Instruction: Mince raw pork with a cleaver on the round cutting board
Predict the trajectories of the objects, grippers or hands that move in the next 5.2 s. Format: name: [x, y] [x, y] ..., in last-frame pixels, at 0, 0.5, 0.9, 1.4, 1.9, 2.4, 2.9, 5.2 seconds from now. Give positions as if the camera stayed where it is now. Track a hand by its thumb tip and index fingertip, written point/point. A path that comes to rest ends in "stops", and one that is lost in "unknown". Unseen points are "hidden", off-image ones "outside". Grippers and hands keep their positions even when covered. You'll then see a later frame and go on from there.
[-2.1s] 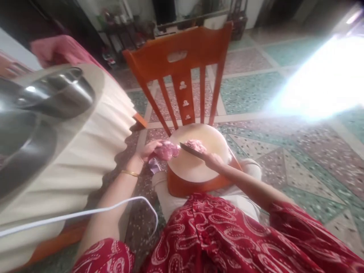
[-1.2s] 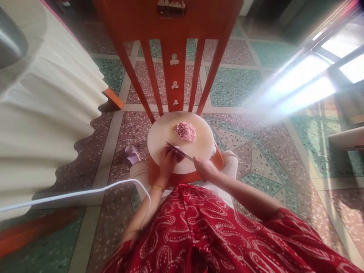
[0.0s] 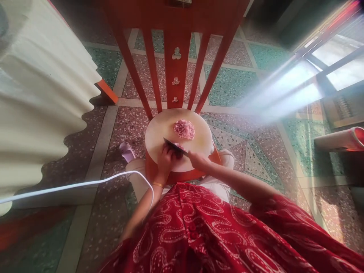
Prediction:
steel cleaver: [177, 147] [180, 139] [175, 152] [181, 153] [174, 149] [197, 146] [198, 145] [162, 138]
chunk of raw pork: [177, 152] [177, 157] [172, 156] [174, 154] [175, 153] [179, 147] [180, 142] [162, 135]
left hand: [173, 154]/[175, 152] [174, 154]/[175, 153] [171, 154]/[172, 154] [171, 155]/[173, 153] [172, 155]/[173, 154] [173, 148]/[175, 145] [170, 143]/[172, 141] [165, 158]/[168, 155]
right hand: [191, 159]/[188, 154] [193, 151]/[190, 145] [190, 163]/[187, 160] [197, 164]/[194, 161] [189, 159]/[185, 153] [209, 161]/[207, 160] [207, 161]/[206, 159] [179, 146]/[174, 142]

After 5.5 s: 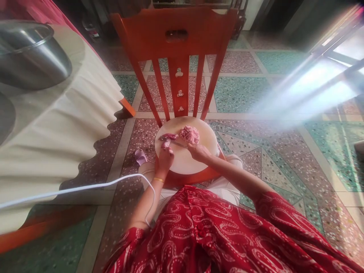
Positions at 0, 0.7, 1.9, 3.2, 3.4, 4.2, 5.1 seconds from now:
steel cleaver: [177, 143] [168, 157] [196, 153] [192, 153] [195, 152] [177, 146] [192, 151]
strip of raw pork: [167, 146] [171, 150] [184, 157] [183, 154] [184, 153] hidden [183, 153]
left hand: [171, 152]/[172, 149] [172, 161]/[174, 162] [185, 156]/[182, 157] [185, 156]/[187, 152] stops
right hand: [191, 150]/[187, 147] [178, 157]/[174, 155] [209, 166]/[208, 166] [205, 162]/[202, 161] [207, 161]/[204, 160] [190, 155]/[188, 154] [204, 159]/[201, 158]

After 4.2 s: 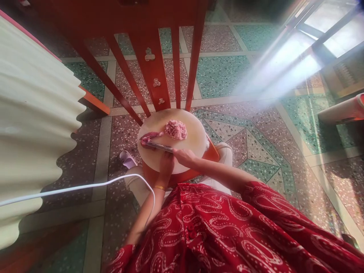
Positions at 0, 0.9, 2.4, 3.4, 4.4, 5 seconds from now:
steel cleaver: [162, 147] [180, 149] [168, 150] [184, 153] [175, 150] [179, 154]
right hand: [179, 155]/[176, 154] [194, 157]/[191, 156] [184, 155]/[180, 152] [198, 159]/[194, 156] [186, 156]/[182, 153] [193, 159]/[190, 157]

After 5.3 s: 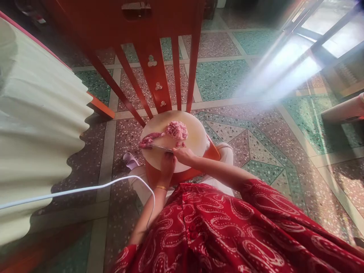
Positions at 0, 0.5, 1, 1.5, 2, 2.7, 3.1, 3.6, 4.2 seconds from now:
steel cleaver: [162, 148] [173, 151] [181, 152] [162, 150] [172, 153] [177, 155] [173, 150] [163, 150] [174, 155]
right hand: [178, 154]/[176, 154] [185, 157]/[181, 156] [195, 158]/[192, 157] [179, 156]/[175, 153] [186, 160]/[181, 156] [191, 162]/[187, 158] [187, 159]/[183, 156] [178, 157]/[175, 155] [188, 161]/[184, 159]

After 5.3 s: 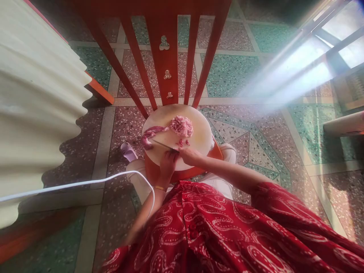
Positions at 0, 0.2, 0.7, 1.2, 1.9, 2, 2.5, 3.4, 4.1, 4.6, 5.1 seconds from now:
steel cleaver: [167, 146] [174, 150] [175, 152] [172, 151] [174, 152] [175, 152] [177, 154] [165, 149] [176, 148] [164, 151] [164, 150]
right hand: [184, 156]/[180, 152] [191, 159]/[186, 155] [194, 162]/[189, 158] [189, 160]/[184, 156] [193, 162]/[187, 155] [192, 163]/[187, 157] [191, 163]/[187, 160] [183, 160]/[179, 156] [193, 161]/[186, 153] [184, 161]/[177, 153] [182, 159]/[176, 152]

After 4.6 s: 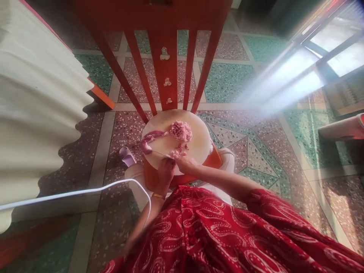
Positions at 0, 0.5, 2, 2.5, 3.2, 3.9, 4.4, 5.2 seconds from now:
steel cleaver: [164, 155] [164, 153] [178, 153] [164, 157] [178, 153] [178, 161] [178, 153] [179, 159]
right hand: [184, 164]/[177, 156] [182, 163]/[176, 156] [195, 165]/[190, 161] [184, 166]/[181, 163] [194, 165]/[189, 160] [193, 168]/[189, 165] [194, 162]/[190, 160] [194, 167]/[193, 165]

